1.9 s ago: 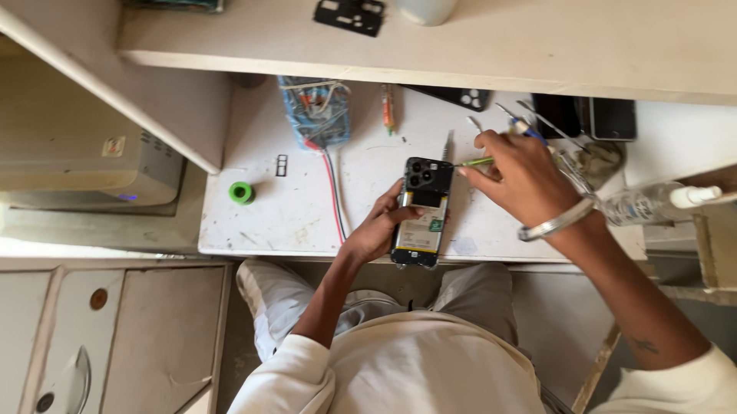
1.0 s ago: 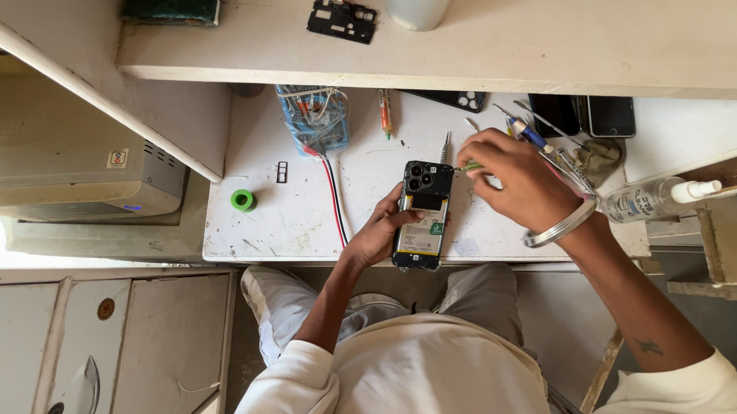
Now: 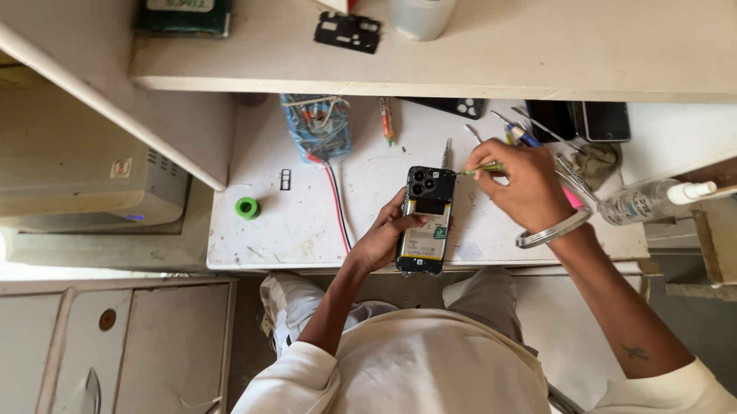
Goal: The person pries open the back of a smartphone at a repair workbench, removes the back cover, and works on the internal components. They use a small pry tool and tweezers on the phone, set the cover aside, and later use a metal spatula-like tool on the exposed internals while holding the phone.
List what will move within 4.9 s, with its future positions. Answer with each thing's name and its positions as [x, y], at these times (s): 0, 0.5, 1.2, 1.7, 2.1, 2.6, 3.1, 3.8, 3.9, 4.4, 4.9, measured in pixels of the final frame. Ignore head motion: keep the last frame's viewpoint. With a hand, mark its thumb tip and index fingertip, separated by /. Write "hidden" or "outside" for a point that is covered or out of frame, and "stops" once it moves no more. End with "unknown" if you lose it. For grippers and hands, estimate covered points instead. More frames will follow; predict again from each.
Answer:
black smartphone with open back: [425, 220] [433, 215] [430, 204] [428, 207] [423, 221] [422, 231] [421, 231] [421, 230] [421, 229] [422, 233] [412, 234]
green precision screwdriver: [486, 169] [492, 162] [487, 155] [480, 159] [476, 178] [473, 184] [472, 185] [472, 182] [472, 181] [471, 186] [450, 193]
left hand: [426, 223]/[432, 188] [432, 217]/[437, 182] [428, 208]/[436, 172] [424, 212]/[430, 174] [420, 228]/[430, 189] [420, 238]/[429, 200] [420, 237]/[426, 202] [418, 235]/[427, 198] [417, 235]/[424, 197] [418, 219]/[428, 204] [402, 212]/[420, 202]
right hand: [473, 171]/[474, 161] [484, 169]/[483, 155] [472, 156]/[480, 147] [466, 160]/[479, 151] [462, 177]/[474, 176] [472, 182]/[480, 178] [470, 194]/[462, 185] [465, 196]/[465, 183] [460, 192]/[471, 174] [462, 181]/[470, 178] [445, 194]/[443, 182]

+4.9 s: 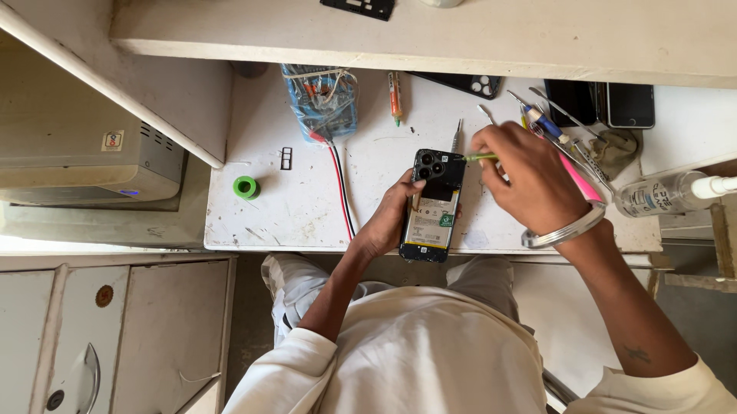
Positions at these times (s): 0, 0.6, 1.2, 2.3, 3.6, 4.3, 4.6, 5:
black smartphone with open back: [432, 206] [425, 208] [422, 212] [423, 215] [425, 226] [428, 230] stops
green precision screwdriver: [484, 158] [480, 161] [471, 164] [477, 168] [454, 175] [455, 174] [459, 173] [463, 177]
left hand: [423, 181]/[441, 172] [418, 187]/[432, 177] [414, 192]/[427, 179] [419, 193]/[431, 182] [421, 204]/[431, 192] stops
right hand: [477, 159]/[477, 144] [465, 158]/[481, 152] [456, 174]/[470, 151] [471, 163]/[480, 160] [449, 179]/[453, 172] [451, 179]/[459, 169] [454, 174]/[466, 167] [464, 186]/[459, 179]

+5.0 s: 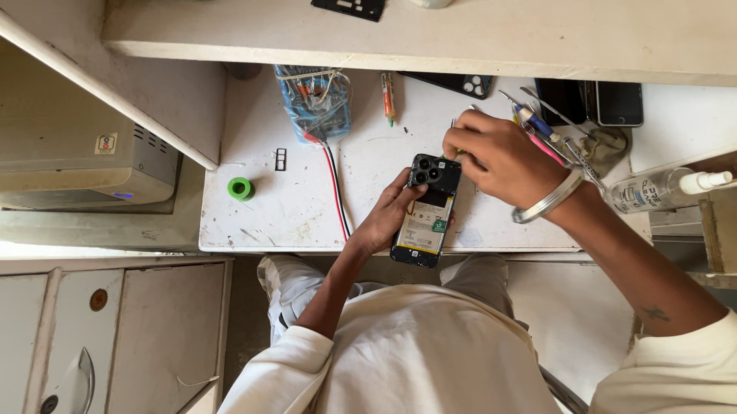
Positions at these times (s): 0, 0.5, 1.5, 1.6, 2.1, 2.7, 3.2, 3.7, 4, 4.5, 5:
black smartphone with open back: [426, 210] [425, 214] [427, 225] stops
green precision screwdriver: [459, 152] [459, 155] [468, 165] [465, 166] [458, 170] [454, 167] [460, 171] [464, 171] [464, 171] [463, 169] [456, 170]
left hand: [422, 189]/[434, 174] [423, 190]/[434, 176] [421, 203]/[434, 185] [420, 202]/[433, 186] [424, 198]/[430, 192] [421, 203]/[429, 193] [421, 205]/[429, 195] [424, 204]/[429, 196] [422, 203]/[428, 194] stops
right hand: [460, 161]/[455, 154] [457, 169]/[453, 158] [458, 169]/[472, 159] [456, 167]/[460, 158] [456, 179]/[449, 164] [454, 173]/[445, 153] [446, 177]/[458, 158] [461, 177]/[462, 157] [463, 179]/[459, 159] [458, 170]/[469, 162] [452, 183]/[453, 160]

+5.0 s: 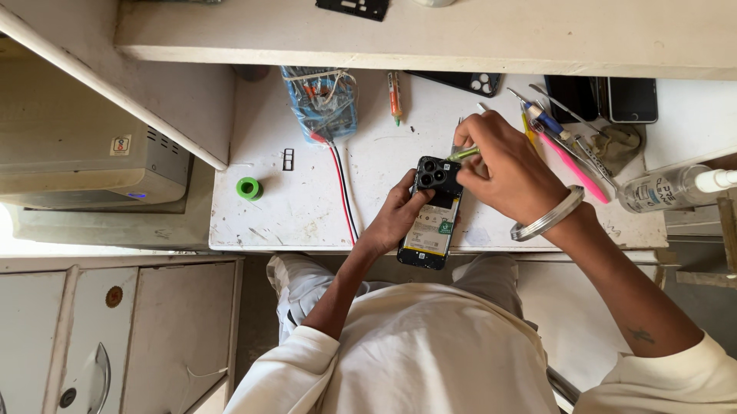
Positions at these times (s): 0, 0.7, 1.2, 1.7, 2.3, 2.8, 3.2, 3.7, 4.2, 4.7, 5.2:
green precision screwdriver: [468, 153] [470, 153] [451, 160] [441, 164] [425, 172] [433, 170] [441, 169] [446, 175] [439, 175] [433, 178] [448, 178]
left hand: [429, 191]/[436, 180] [427, 189]/[433, 178] [429, 190]/[434, 182] [425, 190]/[431, 181] [421, 193]/[426, 184] [423, 194]/[431, 183] [431, 192]/[438, 181] [430, 195]/[437, 185] [431, 198]/[436, 191] stops
right hand: [463, 166]/[464, 142] [457, 161]/[474, 150] [447, 171]/[452, 158] [440, 176]/[439, 163] [424, 175]/[433, 170] [432, 182]/[446, 165] [435, 178]/[452, 164] [438, 182]/[454, 171] [436, 167]/[448, 165] [450, 186]/[437, 175] [445, 180]/[457, 171]

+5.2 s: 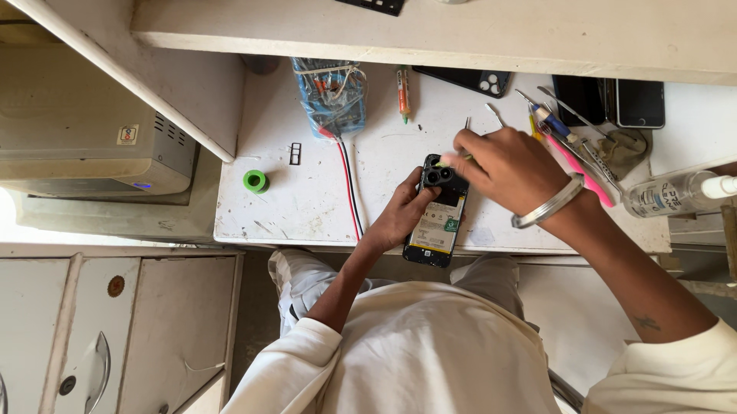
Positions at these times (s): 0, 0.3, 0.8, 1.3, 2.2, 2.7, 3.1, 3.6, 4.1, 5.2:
green precision screwdriver: [457, 160] [458, 159] [461, 158] [465, 156] [456, 164] [474, 162] [509, 155] [535, 186] [481, 182] [472, 174]
right hand: [454, 162]/[466, 154] [452, 167]/[470, 156] [461, 158]/[468, 149] [455, 165]/[468, 153] [453, 174]/[458, 156] [474, 170]/[468, 158] [512, 160]/[508, 151] [535, 193]/[535, 181] [475, 187]/[482, 178] [468, 183]/[475, 175]

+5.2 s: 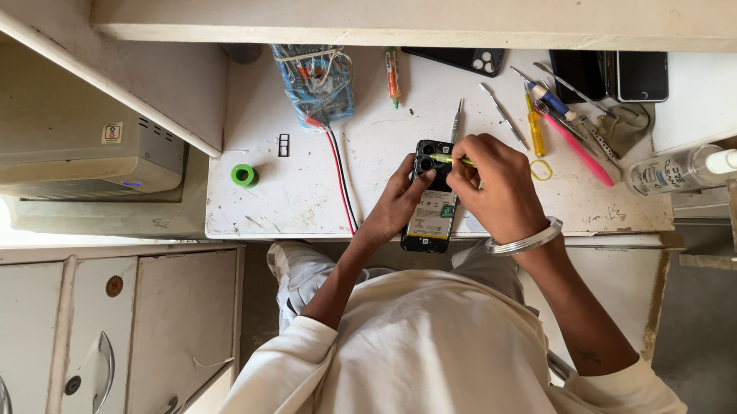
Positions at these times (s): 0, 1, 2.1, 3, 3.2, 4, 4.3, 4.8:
black smartphone with open back: [432, 197] [431, 195] [429, 181] [417, 149] [421, 157] [430, 161] [422, 170] [415, 150]
green precision screwdriver: [456, 160] [437, 153] [522, 194] [565, 199] [566, 197] [572, 199] [568, 199] [564, 198]
left hand: [432, 172]/[435, 165] [429, 169]/[432, 165] [429, 167]/[434, 146] [422, 157]/[421, 146] [424, 163]/[428, 151] [447, 169]/[439, 130] [458, 179]/[438, 134] [455, 149]/[427, 118]
right hand: [452, 171]/[459, 161] [439, 159]/[444, 152] [530, 202]/[529, 195] [573, 208]/[575, 201] [573, 206]/[575, 200] [576, 208]/[578, 202] [575, 208]/[575, 202] [570, 206]/[572, 201]

